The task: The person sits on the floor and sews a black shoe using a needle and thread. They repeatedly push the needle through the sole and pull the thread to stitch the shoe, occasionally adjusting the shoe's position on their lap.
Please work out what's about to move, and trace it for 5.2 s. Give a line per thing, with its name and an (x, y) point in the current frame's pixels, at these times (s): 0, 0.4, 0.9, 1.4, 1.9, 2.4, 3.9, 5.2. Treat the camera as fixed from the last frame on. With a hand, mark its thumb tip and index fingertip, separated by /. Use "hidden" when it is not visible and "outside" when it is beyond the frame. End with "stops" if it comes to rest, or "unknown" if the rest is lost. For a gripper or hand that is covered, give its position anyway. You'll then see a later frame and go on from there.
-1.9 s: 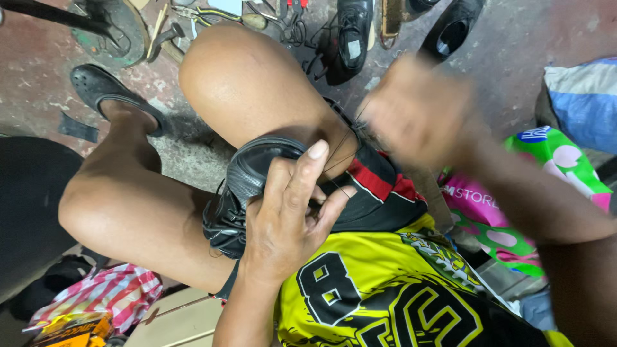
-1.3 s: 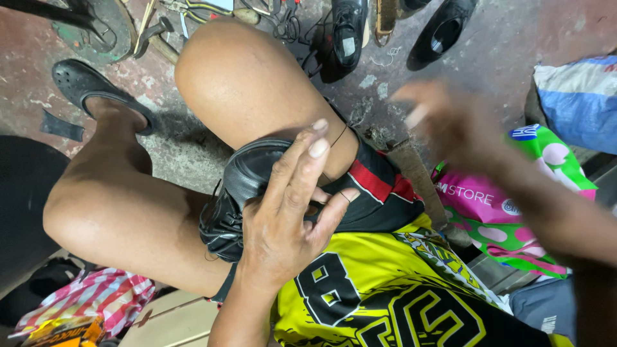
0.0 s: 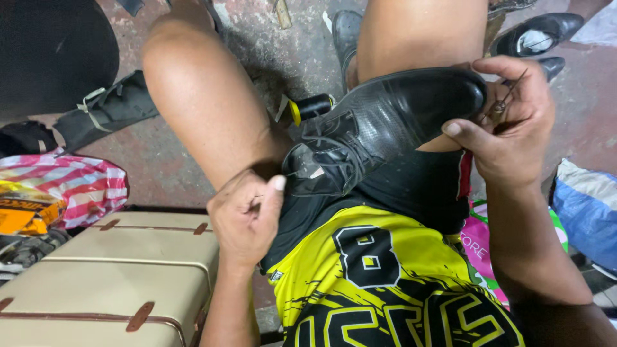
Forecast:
black lace-up leather shoe: (381, 127) (371, 129) (385, 123) (363, 124) (312, 142) (351, 132) (439, 109) (436, 116)
stitching awl needle with wooden handle: (500, 104) (496, 97) (498, 97) (473, 113) (481, 143) hidden (536, 53) (536, 99)
black sewing thread: (289, 175) (242, 201) (235, 200) (314, 161) (371, 133) hidden (392, 86) (286, 157)
left hand: (279, 182)/(260, 207) (169, 221)/(164, 252) (271, 202)/(275, 188) (305, 173)/(297, 186) (281, 170)/(288, 169) (294, 179)/(290, 166) (465, 117)/(461, 37) (456, 132)/(455, 38)
right hand: (447, 122)/(485, 66) (441, 118)/(480, 67) (444, 115)/(485, 57) (420, 129)/(459, 78) (434, 170)/(458, 79) (400, 137)/(419, 66) (534, 54)/(517, 78) (543, 73)/(514, 81)

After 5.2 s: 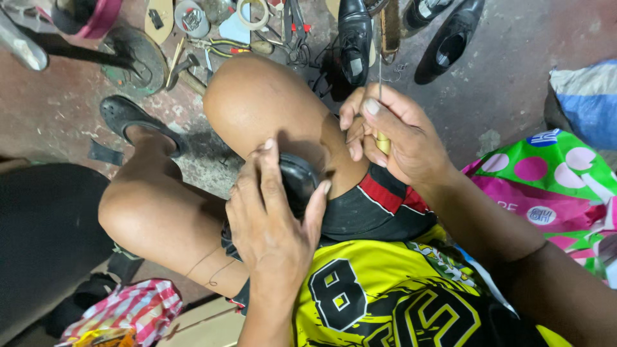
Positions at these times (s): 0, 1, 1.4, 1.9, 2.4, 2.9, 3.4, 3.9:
black lace-up leather shoe: (292, 188) (239, 249) (234, 250) (252, 235) (264, 232) (284, 225) (290, 207) (282, 204)
stitching awl needle with wooden handle: (381, 120) (253, 248) (234, 257) (253, 240) (271, 230) hidden hidden hidden
black sewing thread: (207, 265) (194, 285) stops
left hand: (327, 181)/(264, 137) (215, 280)/(194, 196) (228, 284)/(203, 209) (262, 264)/(224, 195) (266, 246)/(250, 187) (235, 239)/(236, 219) (255, 270)/(270, 231) (230, 243)/(264, 194)
right hand: (372, 102)/(358, 115) (286, 242)/(259, 238) (272, 251)/(238, 254) (302, 250)/(257, 237) (318, 234)/(274, 228) (350, 189)/(316, 182) (356, 175)/(327, 171) (365, 170)/(338, 166)

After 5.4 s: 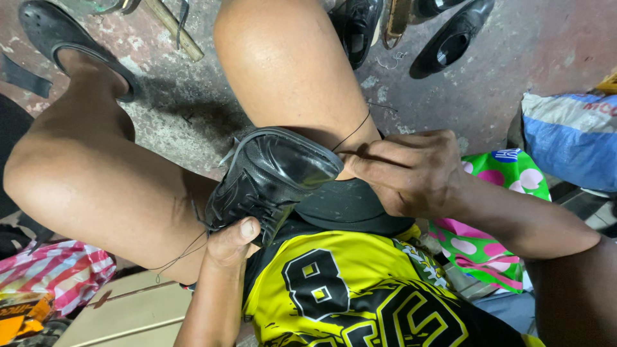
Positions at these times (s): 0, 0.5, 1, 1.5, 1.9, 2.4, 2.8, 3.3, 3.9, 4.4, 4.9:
black lace-up leather shoe: (270, 181) (275, 176) (271, 177) (271, 175) (288, 169) (293, 159) (295, 153) (288, 162) (280, 174) (274, 179) (294, 169)
stitching awl needle with wooden handle: (341, 156) hidden hidden hidden hidden (404, 143) (410, 134) (404, 143) (397, 153) (402, 156) hidden
black sewing thread: (181, 255) (184, 249) (175, 264) (169, 272) (176, 269) (182, 267) (216, 259) (177, 276) hidden hidden hidden
left hand: (253, 227)/(270, 163) (249, 224)/(266, 164) (215, 226)/(253, 159) (202, 218)/(246, 172) (209, 258)/(172, 240) (123, 294)/(104, 293) (216, 264)/(204, 262) (237, 232)/(243, 227) (279, 206)/(285, 183) (271, 216)/(278, 187) (286, 211)/(294, 190)
right hand: (371, 173)/(351, 159) (360, 166)/(356, 159) (358, 158)/(353, 152) (360, 154)/(351, 145) (377, 141)/(377, 146) (374, 133)/(377, 139) (377, 129)/(382, 140) (373, 137)/(374, 140) (366, 148)/(366, 153) (368, 155)/(373, 160) (397, 162)/(390, 167)

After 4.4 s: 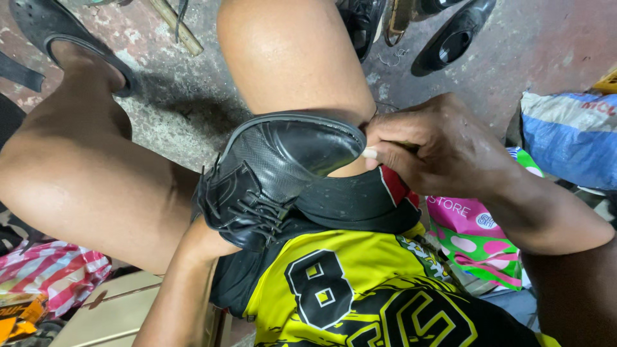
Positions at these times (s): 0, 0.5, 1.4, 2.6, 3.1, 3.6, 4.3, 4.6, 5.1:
black lace-up leather shoe: (275, 175) (295, 165) (284, 173) (277, 163) (271, 164) (268, 164) (258, 171) (246, 178) (241, 184)
stitching awl needle with wooden handle: (405, 147) hidden hidden hidden hidden hidden hidden (356, 131) (391, 111)
black sewing thread: hidden hidden (169, 276) hidden hidden (369, 105) (358, 122) (351, 132) (353, 129)
left hand: (273, 212)/(279, 183) (288, 207)/(295, 185) (284, 210)/(289, 172) (267, 215)/(271, 180) (262, 207)/(268, 175) (261, 203)/(266, 172) (247, 193)/(247, 173) (243, 197)/(243, 181) (215, 231)/(216, 219)
right hand: (371, 146)/(376, 151) (400, 154)/(392, 159) (397, 152)/(370, 142) (400, 142)/(370, 136) (390, 145)/(363, 138) (383, 146)/(356, 134) (350, 149)/(360, 125) (338, 154)/(382, 125) (367, 139)/(424, 110)

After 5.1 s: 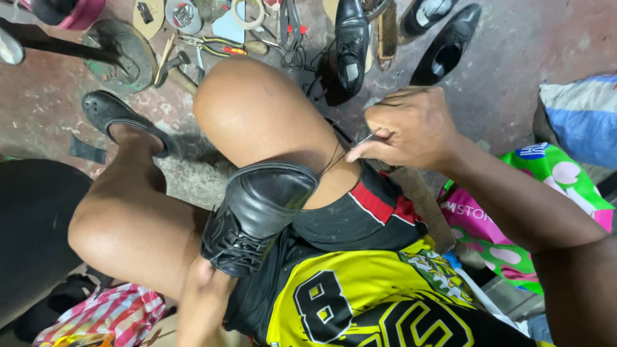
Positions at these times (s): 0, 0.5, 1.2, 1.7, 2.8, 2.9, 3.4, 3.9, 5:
black lace-up leather shoe: (256, 214) (250, 212) (253, 191) (250, 199) (251, 203) (251, 200) (246, 206) (245, 205) (278, 187)
stitching awl needle with wooden handle: (364, 139) (366, 175) (357, 181) (351, 185) (379, 176) (368, 187) (363, 192) (358, 196) hidden
black sewing thread: (334, 159) (332, 161) (206, 283) (220, 282) (218, 280) (218, 277) (215, 291) (215, 284) hidden
left hand: (235, 257)/(237, 247) (335, 200)/(332, 190) (283, 210)/(259, 162) (302, 197)/(300, 158) (349, 200)/(354, 160) (351, 204)/(350, 160) (359, 206)/(347, 156) (359, 200)/(334, 141) (208, 284)/(218, 282)
right hand: (348, 166)/(395, 134) (352, 212)/(378, 172) (425, 85)/(431, 79) (337, 202)/(331, 185) (351, 198)/(358, 186) (343, 193)/(355, 183) (557, 30)/(582, 26) (370, 182)/(360, 164) (331, 173)/(338, 122)

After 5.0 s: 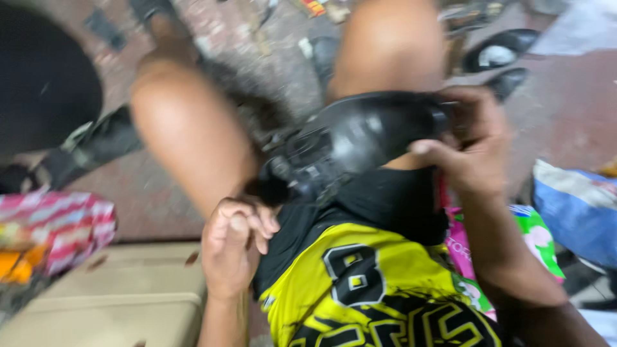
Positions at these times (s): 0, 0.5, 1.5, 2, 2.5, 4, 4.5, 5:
black lace-up leather shoe: (349, 145) (345, 153) (357, 149) (313, 162) (345, 148) (374, 132) (377, 134) (367, 140)
stitching awl needle with wooden handle: hidden (457, 135) (462, 128) (441, 165) hidden (469, 104) (438, 67) (440, 103)
black sewing thread: hidden (221, 220) (224, 188) (216, 183) (219, 173) (370, 98) (274, 165) (227, 198)
left hand: (250, 213)/(259, 216) (195, 213)/(190, 229) (285, 195)/(265, 224) (261, 196)/(256, 221) (258, 201)/(252, 215) (399, 147)/(376, 79) (401, 147)/(375, 84) (129, 236)/(130, 223)
right hand: (414, 147)/(442, 102) (406, 150)/(439, 110) (416, 147)/(449, 105) (416, 195)/(417, 119) (371, 159)/(377, 100) (468, 96)/(458, 112) (417, 70)/(418, 97) (384, 116)/(423, 101)

